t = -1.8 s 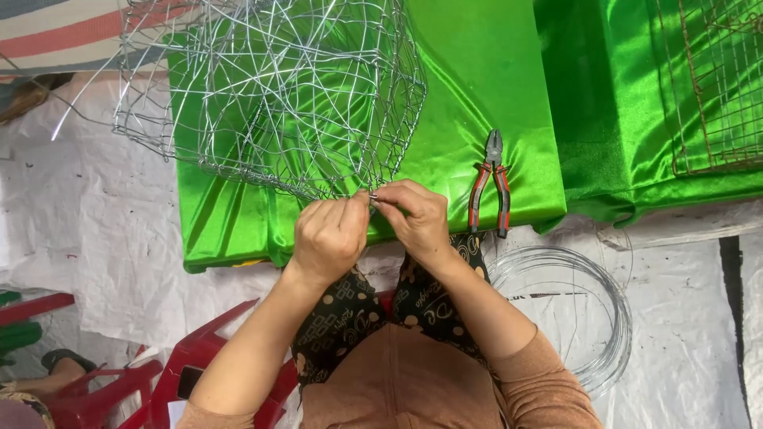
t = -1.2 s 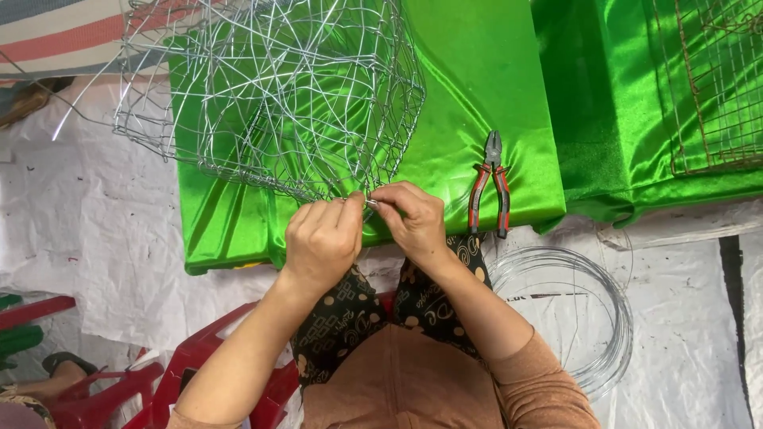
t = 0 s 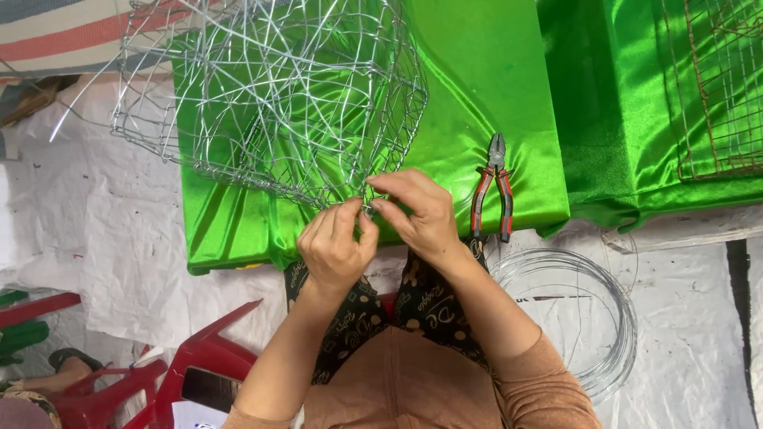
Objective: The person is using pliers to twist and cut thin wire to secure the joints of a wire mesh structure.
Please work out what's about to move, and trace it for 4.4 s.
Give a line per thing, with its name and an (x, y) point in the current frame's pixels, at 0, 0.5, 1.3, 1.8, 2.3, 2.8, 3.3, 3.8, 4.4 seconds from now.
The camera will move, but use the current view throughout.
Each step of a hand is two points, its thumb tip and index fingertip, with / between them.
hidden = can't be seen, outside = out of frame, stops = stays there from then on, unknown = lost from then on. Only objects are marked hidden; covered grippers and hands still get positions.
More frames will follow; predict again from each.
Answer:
silver wire mesh cage: (284, 89) (286, 89) (283, 89) (284, 84) (314, 78) (323, 76) (320, 78) (324, 81) (330, 79)
right hand: (371, 198)/(367, 180) (360, 199)/(372, 192) (372, 202)/(374, 190) (368, 203)/(378, 205) (378, 205)/(378, 202) (375, 202)/(367, 198) (377, 209)/(375, 202) (385, 215)/(380, 206) (385, 218)/(382, 213)

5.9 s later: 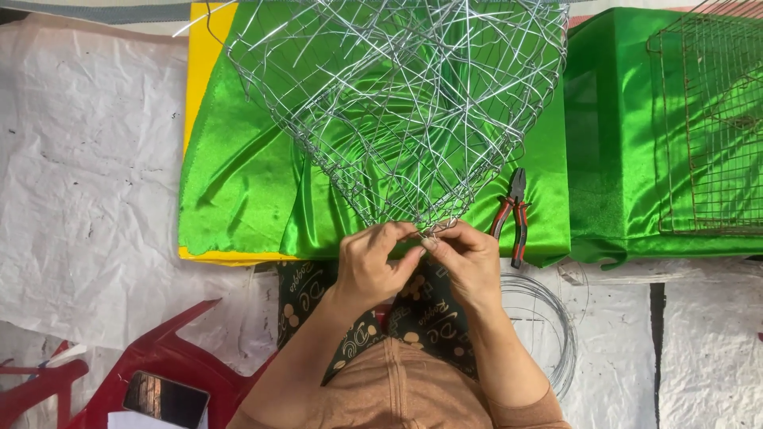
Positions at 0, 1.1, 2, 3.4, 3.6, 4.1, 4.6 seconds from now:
left hand: (423, 244)/(411, 233) (413, 242)/(414, 233) (410, 241)/(388, 220) (280, 133)/(299, 124) (290, 121)/(297, 118) (288, 110)/(307, 122) (275, 98)/(289, 110)
right hand: (423, 240)/(428, 235) (421, 236)/(428, 237) (418, 235)/(424, 237) (459, 254)/(472, 240) (430, 231)/(436, 229) (371, 212)/(417, 220) (380, 219)/(412, 219)

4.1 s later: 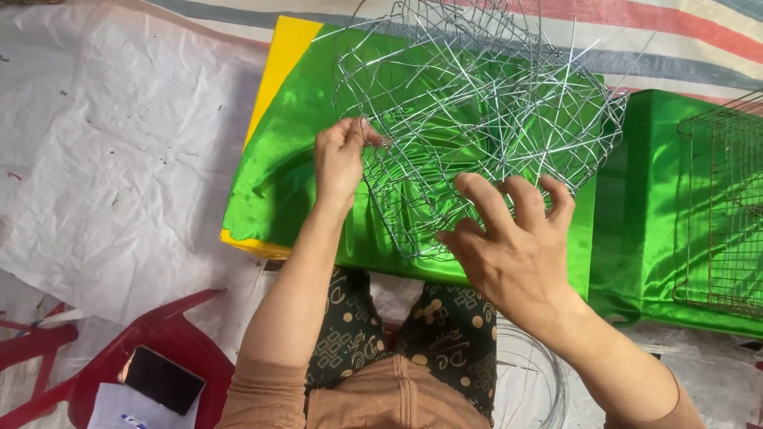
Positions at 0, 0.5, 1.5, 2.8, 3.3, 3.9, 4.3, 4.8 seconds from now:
silver wire mesh cage: (475, 129) (472, 128) (460, 117) (438, 104) (455, 103) (479, 119) stops
left hand: (362, 123)/(376, 137) (353, 110)/(363, 124) (344, 92)/(360, 101) (332, 119)/(344, 118) (367, 153)/(379, 145) (390, 187)/(393, 166) (547, 228)/(559, 217) (577, 217)/(545, 211)
right hand: (432, 225)/(474, 240) (436, 234)/(469, 238) (439, 251)/(429, 245) (455, 238)/(459, 231) (544, 231)/(564, 221) (506, 220)/(534, 211) (512, 232)/(529, 219) (502, 233)/(525, 229)

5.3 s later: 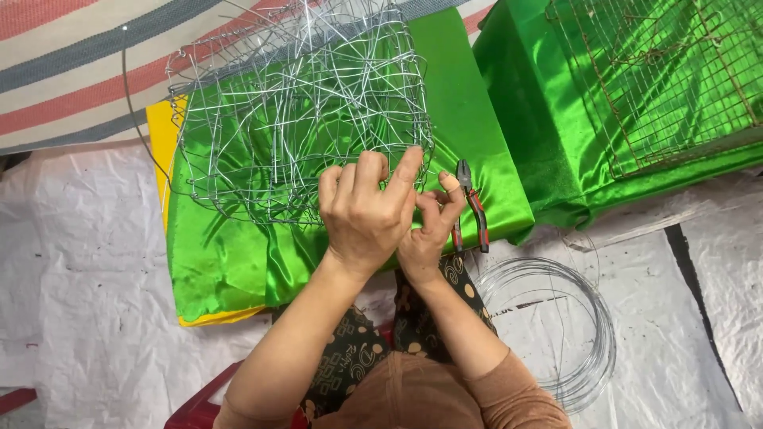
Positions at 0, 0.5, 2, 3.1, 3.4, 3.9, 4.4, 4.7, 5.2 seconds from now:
red and black pliers: (469, 203) (469, 203) (469, 203) (469, 203) (469, 203) (469, 203) (463, 203) (461, 200) (493, 209)
left hand: (400, 168)/(414, 149) (412, 161)/(410, 150) (435, 173)/(398, 165) (399, 193)/(410, 176) (402, 193)/(414, 181) (405, 190)/(415, 182) (430, 244)/(423, 202) (435, 226)/(436, 203) (424, 252)/(424, 224)
right hand: (389, 203)/(406, 196) (411, 198)/(428, 183) (415, 184)/(419, 187) (430, 192)/(423, 179) (422, 176)/(425, 168) (427, 190)/(425, 186) (447, 220)/(460, 217) (446, 235)/(468, 232) (513, 228)/(503, 233)

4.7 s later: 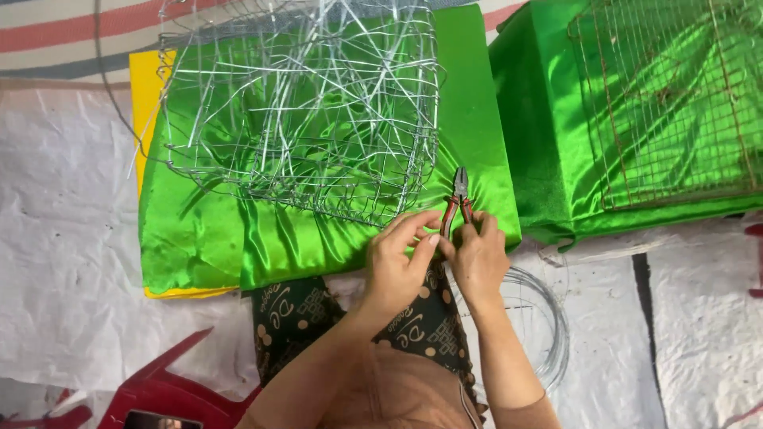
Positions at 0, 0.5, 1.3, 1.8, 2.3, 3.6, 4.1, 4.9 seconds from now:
silver wire mesh cage: (300, 107) (300, 107) (307, 104) (307, 99) (307, 98) (314, 99) (300, 95) (302, 99)
red and black pliers: (459, 207) (490, 222) (474, 220) (475, 214) (472, 212) (447, 250) (461, 258) (459, 232)
left hand: (435, 236)/(440, 213) (419, 260)/(423, 231) (454, 268)/(423, 192) (454, 260)/(422, 186) (450, 256)/(425, 186) (433, 254)/(425, 202) (430, 229)/(436, 202) (407, 220)/(407, 216)
right hand: (438, 240)/(460, 240) (506, 245)/(495, 247) (491, 228)/(486, 225) (498, 232)/(486, 218) (491, 227)/(485, 219) (467, 278)/(457, 280) (456, 295)/(448, 285) (460, 272)/(451, 245)

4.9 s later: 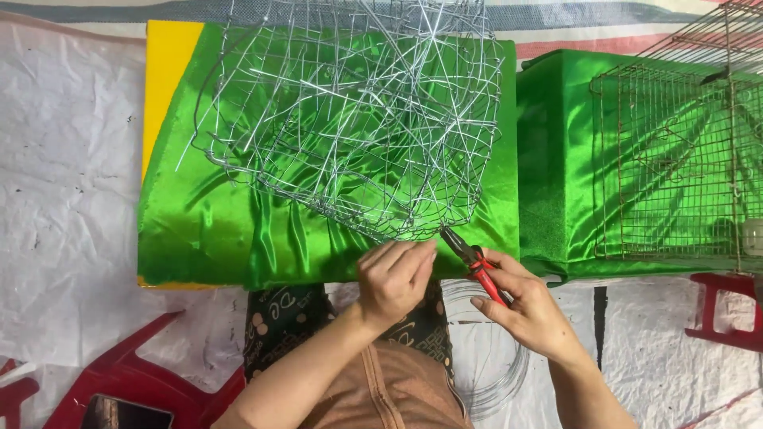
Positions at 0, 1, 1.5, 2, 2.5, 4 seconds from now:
red and black pliers: (475, 262) (454, 266) stops
left hand: (433, 247)/(434, 244) (418, 265)/(426, 244) (393, 232)/(405, 219) (401, 236)/(416, 228) (402, 235)/(414, 228) (403, 231)/(408, 230)
right hand: (473, 301)/(466, 273) (448, 284)/(460, 275) (447, 278)/(456, 275) (444, 279)/(457, 277) (446, 275)/(458, 273) (429, 277)/(451, 276)

